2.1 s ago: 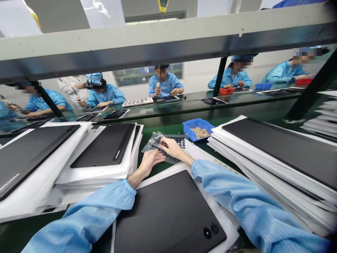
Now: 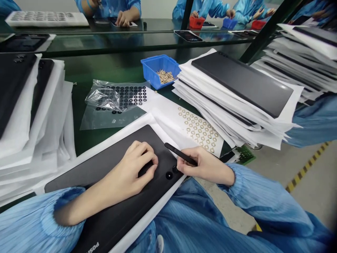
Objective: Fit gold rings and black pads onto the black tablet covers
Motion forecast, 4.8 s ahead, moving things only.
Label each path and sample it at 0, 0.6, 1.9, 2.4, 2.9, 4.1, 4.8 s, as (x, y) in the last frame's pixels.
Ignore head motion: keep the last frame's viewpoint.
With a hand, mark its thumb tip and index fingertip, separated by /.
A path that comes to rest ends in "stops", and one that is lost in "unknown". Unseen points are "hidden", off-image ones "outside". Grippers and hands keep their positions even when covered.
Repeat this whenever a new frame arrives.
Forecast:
black tweezers: (181, 155) (202, 140) (212, 167) (211, 166) (211, 164) (185, 99) (168, 91)
black tablet cover with white foam sheet: (113, 183) (112, 178) (109, 177) (110, 177) (112, 178) (127, 181) (130, 181)
left hand: (154, 163)/(156, 168) (160, 182)/(178, 175) (160, 180)/(175, 172) (159, 180)/(175, 172) (160, 181)/(175, 173) (164, 185)/(169, 176) (152, 163)/(160, 157)
right hand: (181, 169)/(182, 171) (190, 148)/(185, 162) (183, 163)/(191, 169) (183, 164)/(190, 170) (183, 164)/(187, 165) (159, 113)/(165, 115) (155, 97)/(158, 105)

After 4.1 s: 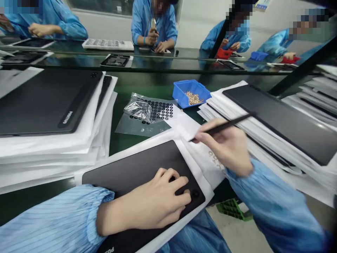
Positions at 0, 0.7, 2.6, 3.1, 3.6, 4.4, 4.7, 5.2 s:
black tweezers: (221, 127) (199, 113) (235, 126) (237, 144) (248, 154) (223, 169) stops
black tablet cover with white foam sheet: (142, 190) (146, 191) (146, 182) (146, 182) (146, 182) (138, 177) stops
gold ring: hidden hidden hidden hidden (216, 163) (195, 178) stops
left hand: (183, 206)/(188, 198) (174, 179)/(181, 175) (88, 82)/(85, 71) (206, 165)/(209, 157) (206, 163)/(210, 159) (180, 192)/(192, 188) stops
right hand: (193, 134)/(197, 137) (186, 116)/(186, 124) (238, 107)/(212, 129) (227, 140)/(224, 143) (236, 149)/(231, 154) (210, 164)/(209, 171) stops

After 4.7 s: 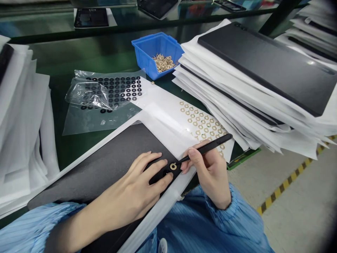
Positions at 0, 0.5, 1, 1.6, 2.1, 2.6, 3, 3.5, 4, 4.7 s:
black tweezers: (204, 148) (205, 149) (207, 152) (208, 157) (207, 160) (175, 1) (140, 26) (106, 84) (106, 86) (100, 101)
black tablet cover with white foam sheet: (108, 183) (107, 183) (108, 181) (108, 185) (107, 186) (110, 201) (116, 196) stops
clear plastic sheet of black pads: (104, 100) (104, 100) (104, 100) (104, 100) (104, 100) (104, 100) (104, 100) (99, 104) (103, 98) (104, 93)
gold ring: (173, 167) (173, 166) (174, 166) (175, 170) (176, 173) hidden hidden hidden hidden hidden
left hand: (160, 187)/(173, 177) (159, 185)/(173, 177) (161, 183)/(173, 169) (159, 178)/(175, 167) (160, 177)/(171, 169) (155, 178)/(165, 172) (106, 141)/(113, 137) (107, 141)/(112, 141) (93, 119)/(103, 132) (97, 99)/(103, 101)
right hand: (189, 148)/(189, 154) (188, 148)/(189, 155) (188, 151)/(187, 159) (192, 158)/(189, 160) (193, 162)/(190, 168) (165, 4)/(163, 9) (139, 35)/(141, 41) (102, 92)/(108, 89) (98, 94)/(105, 95) (97, 104)/(101, 103)

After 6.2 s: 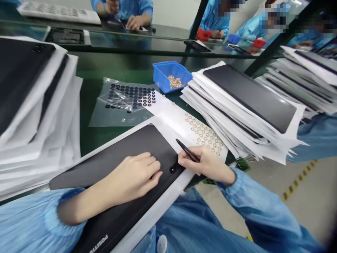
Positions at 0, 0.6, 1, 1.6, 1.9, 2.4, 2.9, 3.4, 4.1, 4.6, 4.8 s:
black tweezers: (187, 151) (189, 154) (217, 152) (213, 161) (213, 161) (213, 162) (212, 162) (212, 161) (210, 156) stops
black tablet cover with white foam sheet: (118, 179) (118, 174) (120, 169) (123, 162) (123, 160) (120, 162) stops
left hand: (159, 170)/(151, 178) (160, 170)/(151, 177) (163, 176)/(168, 173) (169, 177)/(180, 165) (169, 179)/(180, 166) (168, 184)/(179, 166) (169, 183)/(179, 166) (169, 183)/(180, 166) (168, 181)/(179, 167) (169, 181)/(178, 168) (168, 182)/(176, 170)
right hand: (179, 159)/(181, 164) (181, 161)/(186, 167) (202, 147)/(192, 159) (188, 156)/(192, 160) (186, 158)/(190, 161) (186, 158)/(191, 161) (186, 158)/(190, 161) (186, 157)/(190, 160) (187, 156)/(189, 156) (191, 158)/(191, 158) (192, 158)/(191, 158)

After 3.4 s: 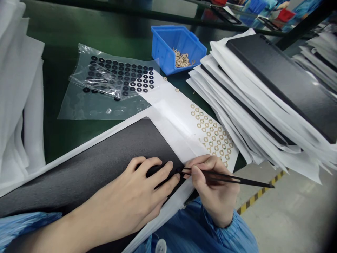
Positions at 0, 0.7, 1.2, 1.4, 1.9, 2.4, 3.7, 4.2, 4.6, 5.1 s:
black tweezers: (228, 179) (225, 172) (228, 172) (229, 173) (249, 142) (139, 82) (173, 95) (164, 100) hidden outside
black tablet cover with white foam sheet: (95, 180) (96, 181) (95, 180) (95, 181) (104, 191) (90, 214) (31, 112) outside hidden hidden
batch of black tablet covers with foam sheets: (284, 84) (284, 84) (284, 84) (284, 84) (284, 84) (284, 84) (284, 84) (284, 84) (284, 84) (267, 77)
left hand: (166, 196)/(181, 175) (166, 196)/(180, 177) (166, 196)/(179, 178) (165, 196)/(176, 179) (164, 199)/(176, 183) (164, 198)/(174, 185) unknown
right hand: (191, 166)/(196, 172) (192, 166)/(195, 168) (197, 170)/(198, 171) (198, 171)/(197, 171) (194, 150)/(196, 153) (122, 96)/(126, 96) (155, 100)/(165, 115) (154, 109)/(163, 117) unknown

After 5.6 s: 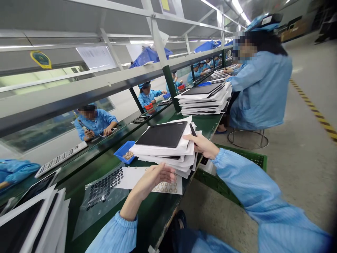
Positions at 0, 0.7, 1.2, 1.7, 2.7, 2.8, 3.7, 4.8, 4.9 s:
black tweezers: (193, 131) (194, 183) outside (155, 218) (151, 172) (151, 179) (167, 204) (168, 207) (168, 206)
batch of black tablet covers with foam sheets: (162, 135) (155, 153) outside outside outside outside outside outside outside
gold ring: hidden hidden hidden hidden (143, 193) (143, 205) (151, 232) (148, 230) (148, 229)
left hand: (167, 160)/(176, 173) (137, 166)/(142, 163) outside/(94, 248) (105, 230)/(102, 225) (148, 202)/(148, 194) (147, 202)/(148, 193) outside/(157, 247) outside/(156, 237) outside/(157, 236)
right hand: (181, 136)/(192, 142) (181, 190)/(190, 206) outside/(140, 234) unknown

